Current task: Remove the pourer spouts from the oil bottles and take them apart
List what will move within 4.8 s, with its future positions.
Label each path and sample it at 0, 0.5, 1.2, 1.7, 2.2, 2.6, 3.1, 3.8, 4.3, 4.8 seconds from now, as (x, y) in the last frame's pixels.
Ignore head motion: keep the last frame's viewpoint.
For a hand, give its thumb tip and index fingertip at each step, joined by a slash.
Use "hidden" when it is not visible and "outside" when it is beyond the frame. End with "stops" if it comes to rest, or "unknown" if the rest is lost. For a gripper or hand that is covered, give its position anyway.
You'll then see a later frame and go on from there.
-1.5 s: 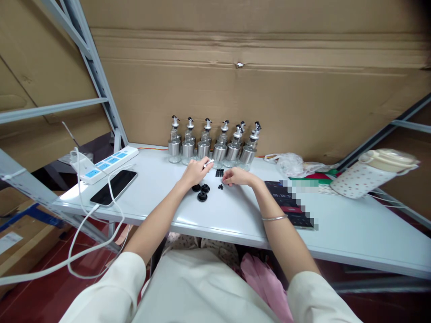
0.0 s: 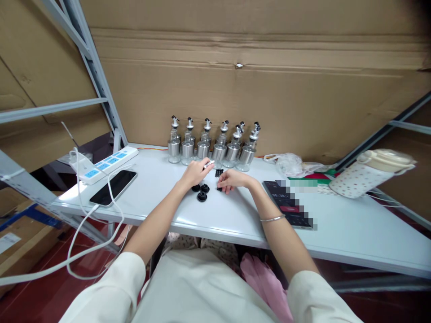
silver pourer spout: (209, 163) (209, 163) (208, 163) (216, 159) (213, 160) (210, 156) (202, 158) (191, 162) (192, 165) (189, 166)
black pourer stopper: (203, 167) (203, 167) hidden hidden (219, 163) (215, 158) (210, 160) (217, 167) (207, 180) (206, 180)
left hand: (213, 165)/(211, 169) (213, 166)/(211, 169) (213, 164)/(212, 168) (215, 159)/(219, 150) (213, 161)/(210, 162) (207, 152)/(203, 162) (202, 152)/(197, 163) (190, 159)/(189, 165) stops
right hand: (215, 189)/(220, 188) (214, 188)/(221, 188) (214, 183)/(221, 184) (216, 159)/(216, 164) (218, 151)/(221, 165) (214, 152)/(214, 164) (208, 161)/(209, 163) (220, 169)/(213, 166) (212, 180)/(203, 181) (209, 180)/(201, 180)

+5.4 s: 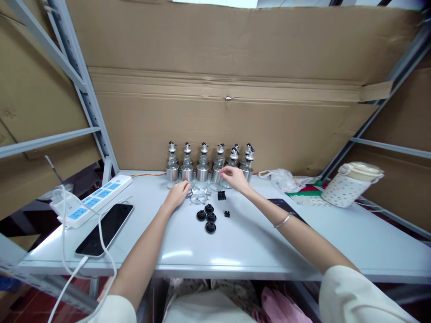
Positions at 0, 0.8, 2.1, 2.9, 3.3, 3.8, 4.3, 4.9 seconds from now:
glass oil bottle with steel sleeve: (232, 169) (231, 174) (220, 181) (216, 226) (223, 213) (223, 204) (229, 223) (220, 199)
silver pourer spout with black stopper: (234, 155) (234, 155) (236, 156) (234, 178) (226, 167) (224, 160) (227, 164) (242, 164)
black pourer lever: hidden hidden (241, 146) hidden hidden hidden hidden (247, 160)
left hand: (189, 184)/(191, 189) (188, 182)/(190, 183) (226, 196)/(214, 174) (199, 239)/(223, 238) (215, 238)/(233, 223) (221, 227)/(236, 213) (225, 250)/(240, 235) (228, 219)/(233, 205)
right hand: (223, 173)/(220, 174) (233, 167)/(235, 163) (221, 153)/(231, 154) (240, 195)/(234, 188) (219, 169)/(221, 171) (223, 147)/(215, 166) (232, 144)/(220, 172) (227, 174)/(231, 165)

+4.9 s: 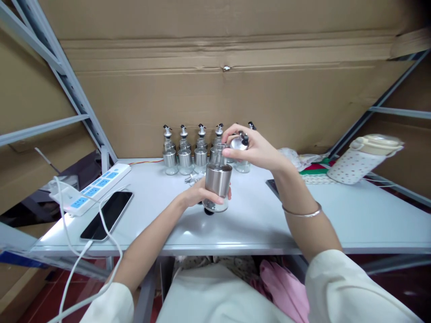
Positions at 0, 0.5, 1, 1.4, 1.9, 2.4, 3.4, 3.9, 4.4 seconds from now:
silver pourer spout with black stopper: (238, 144) (244, 135) (235, 141) (236, 143) (217, 165) (210, 172) (211, 178) (207, 178) (201, 173)
black pourer lever: (244, 138) hidden hidden hidden (221, 164) (215, 166) (215, 175) (216, 177) (232, 178)
left hand: (224, 203)/(230, 188) (173, 156)/(168, 148) (168, 160)/(164, 157) (172, 162)/(164, 158) (208, 173)/(203, 159) (207, 181)/(210, 171) (210, 181)/(209, 177) (206, 182)/(207, 180) (199, 177)/(201, 174)
right hand: (221, 156)/(226, 145) (232, 140)/(236, 136) (231, 144)/(232, 139) (234, 145)/(233, 140) (215, 167)/(216, 164) (212, 175)/(214, 170) (211, 180)/(216, 182) (217, 179)/(217, 183) (236, 173)/(236, 179)

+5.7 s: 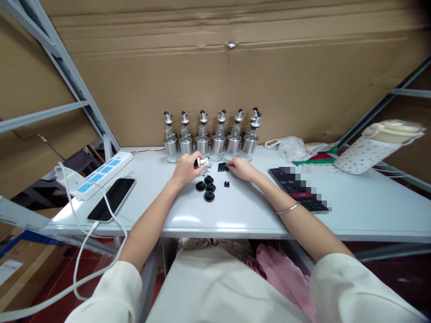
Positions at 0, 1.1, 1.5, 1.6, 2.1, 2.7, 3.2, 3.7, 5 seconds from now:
silver pourer spout with black stopper: (202, 162) (203, 164) (203, 164) (203, 164) (204, 165) (210, 168) (213, 169) (216, 169) (215, 166)
left hand: (200, 165)/(201, 163) (201, 166)/(202, 164) (201, 167)/(202, 164) (202, 167)/(202, 164) (203, 168)/(204, 165) (208, 172)/(210, 169) (209, 171)/(213, 168) (215, 169)/(211, 170) (216, 167)/(216, 164)
right hand: (231, 167)/(226, 167) (227, 169)/(218, 169) (227, 168)/(219, 167) (228, 168)/(219, 167) (221, 163)/(216, 164) (215, 163)/(221, 172) (216, 164)/(220, 172) (218, 160)/(224, 169) (218, 168)/(219, 173)

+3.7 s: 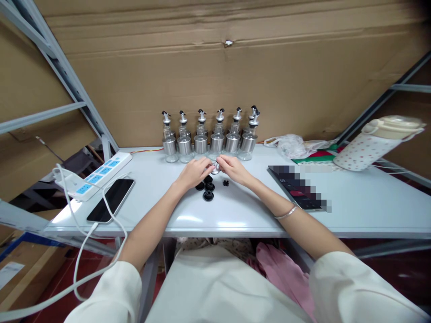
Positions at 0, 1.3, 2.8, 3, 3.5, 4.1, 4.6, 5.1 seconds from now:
right hand: (216, 159)/(222, 168) (217, 168)/(218, 172) (216, 171)/(212, 173) (216, 170)/(214, 171) (216, 170)/(218, 172) (217, 170)/(219, 173) (216, 160)/(218, 168) (215, 159)/(219, 167)

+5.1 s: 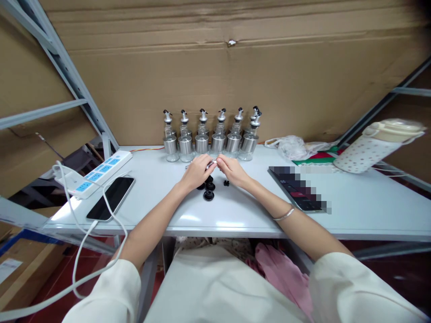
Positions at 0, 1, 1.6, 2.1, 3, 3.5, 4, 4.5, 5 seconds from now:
small black spout cap: (217, 161) (220, 168) (225, 179) (224, 180) (226, 184) (227, 185) (230, 187) stops
left hand: (215, 164)/(212, 169) (207, 161)/(208, 159) stops
right hand: (217, 159)/(220, 167) (222, 168)/(220, 171) (226, 177)/(224, 179) (220, 183)/(225, 182) (222, 185)/(228, 184) (223, 185)/(228, 184) (227, 188)/(231, 185) (222, 174)/(231, 176) (215, 157)/(218, 170)

